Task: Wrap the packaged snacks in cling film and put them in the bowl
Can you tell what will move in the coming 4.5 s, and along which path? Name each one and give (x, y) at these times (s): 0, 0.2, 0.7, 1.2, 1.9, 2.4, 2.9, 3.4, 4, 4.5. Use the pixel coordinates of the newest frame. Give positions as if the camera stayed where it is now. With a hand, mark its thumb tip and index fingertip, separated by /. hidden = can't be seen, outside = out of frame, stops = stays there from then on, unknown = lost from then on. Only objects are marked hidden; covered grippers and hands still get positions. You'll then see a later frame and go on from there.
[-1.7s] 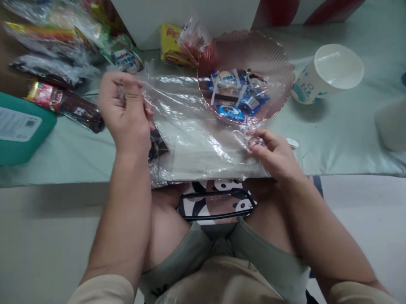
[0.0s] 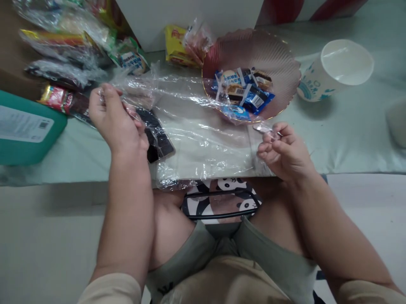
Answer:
clear cling film sheet: (189, 131) (188, 127) (187, 124) (191, 138) (197, 148) (213, 143) (221, 148) (265, 140) (222, 148) (232, 143)
left hand: (92, 85)/(114, 96) (94, 85)/(114, 96) (92, 84)/(112, 96) (95, 84)/(115, 95) (143, 76)/(154, 105) (140, 76)/(150, 107) (165, 86)/(168, 101) (206, 139)/(206, 128) (192, 116)/(178, 103) (176, 106)/(174, 105)
right hand: (269, 142)/(274, 134) (261, 153)/(269, 136) (261, 150)/(275, 134) (279, 133)/(283, 131) (260, 149)/(249, 139) (276, 119)/(270, 131) (266, 127)/(261, 131) (315, 123)/(315, 123) (263, 142)/(274, 139) (291, 129)/(295, 130)

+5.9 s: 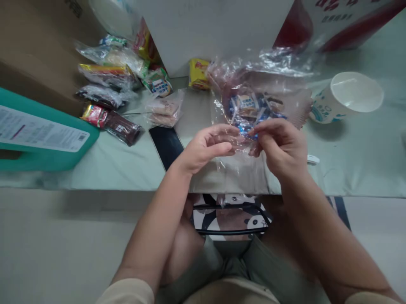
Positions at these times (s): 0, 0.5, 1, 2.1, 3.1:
clear cling film sheet: (254, 106) (271, 176) (266, 151) (271, 153) (258, 157)
left hand: (232, 144)/(235, 132) (241, 141)/(235, 144) (235, 137)/(233, 134) (234, 127)/(231, 138) (249, 151)/(259, 148)
right hand: (258, 131)/(254, 133) (279, 145)/(291, 132) (287, 138)/(283, 127) (310, 141)/(296, 150) (243, 168)/(244, 174)

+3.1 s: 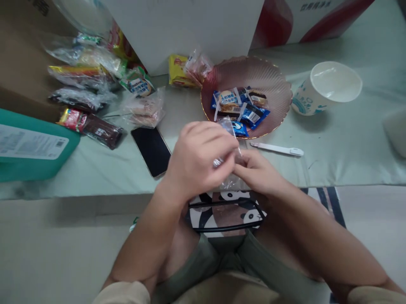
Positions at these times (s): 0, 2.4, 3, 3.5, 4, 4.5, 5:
clear cling film sheet: (230, 156) hidden (332, 88) stops
clear cling film sheet: (198, 63) (196, 72) (214, 118) (185, 129) (170, 114) (190, 126) (197, 129)
pink snack packets: (198, 68) (193, 74) (216, 127) (192, 134) (170, 117) (193, 129) (199, 133)
white utility knife: (277, 149) (277, 149) (277, 149) (269, 147) (267, 158) (229, 152) (214, 141)
left hand: (224, 149)/(233, 147) (153, 122)/(159, 131) (207, 149)/(202, 119) (205, 135)/(198, 127) (160, 111)/(175, 119) (195, 133)/(175, 114) (208, 144)/(191, 120)
right hand: (222, 167)/(224, 173) (178, 80)/(191, 66) (198, 131)/(214, 93) (260, 146)/(258, 143) (264, 159)/(263, 158) (226, 154)/(221, 158) (213, 148)/(217, 160)

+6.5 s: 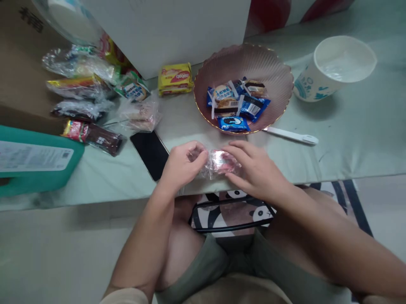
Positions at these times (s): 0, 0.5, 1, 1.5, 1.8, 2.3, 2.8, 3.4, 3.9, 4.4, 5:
clear cling film sheet: (218, 162) (226, 155) (235, 149) (234, 154) (224, 149) (212, 149) (208, 148) (209, 149) (205, 151) (213, 163) (209, 164)
pink snack packets: (224, 161) (230, 153) (236, 149) (236, 149) (229, 153) (230, 167) (230, 171) (240, 171) (249, 171) (249, 144) (249, 109)
left hand: (206, 152)/(205, 158) (183, 151)/(184, 153) (207, 158)/(209, 158) (202, 131)/(202, 136) (198, 125)/(200, 128) (170, 114)/(179, 119) (166, 116)/(176, 119) (164, 116)/(171, 119) (156, 113)/(164, 119) (174, 116)/(174, 127) (169, 121)/(174, 130)
right hand: (226, 171)/(222, 151) (272, 148)/(269, 147) (261, 160)/(254, 154) unknown

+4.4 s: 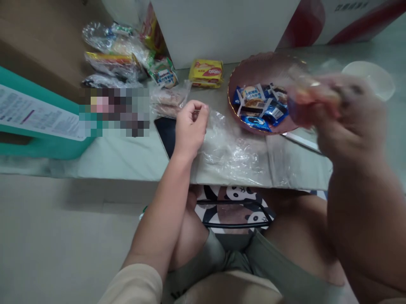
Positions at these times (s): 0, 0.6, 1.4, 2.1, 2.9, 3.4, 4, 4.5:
clear cling film sheet: (236, 154) (237, 152) (293, 141) (276, 162) (278, 183) (280, 174) (289, 167) (273, 180)
pink snack packets: (269, 143) (275, 110) stops
left hand: (209, 103)/(206, 114) (214, 104)/(211, 115) (238, 161)/(239, 160) (230, 182)/(227, 187) (232, 203)/(225, 207) (235, 191)/(228, 192) (240, 189)/(236, 189) (232, 162)/(229, 157)

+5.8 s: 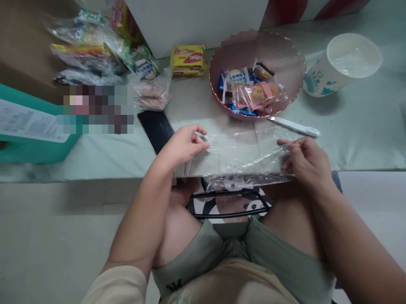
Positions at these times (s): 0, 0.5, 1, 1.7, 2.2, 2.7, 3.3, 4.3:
clear cling film sheet: (246, 158) (244, 157) (244, 158) (241, 158) (244, 157) (242, 156) (237, 150) (239, 156)
left hand: (209, 146)/(207, 139) (211, 131)/(206, 131) (215, 134)/(202, 134) (210, 132)/(198, 133) (212, 129)/(205, 131) (208, 127)/(202, 131) (198, 126)/(193, 120) (200, 144)/(198, 146)

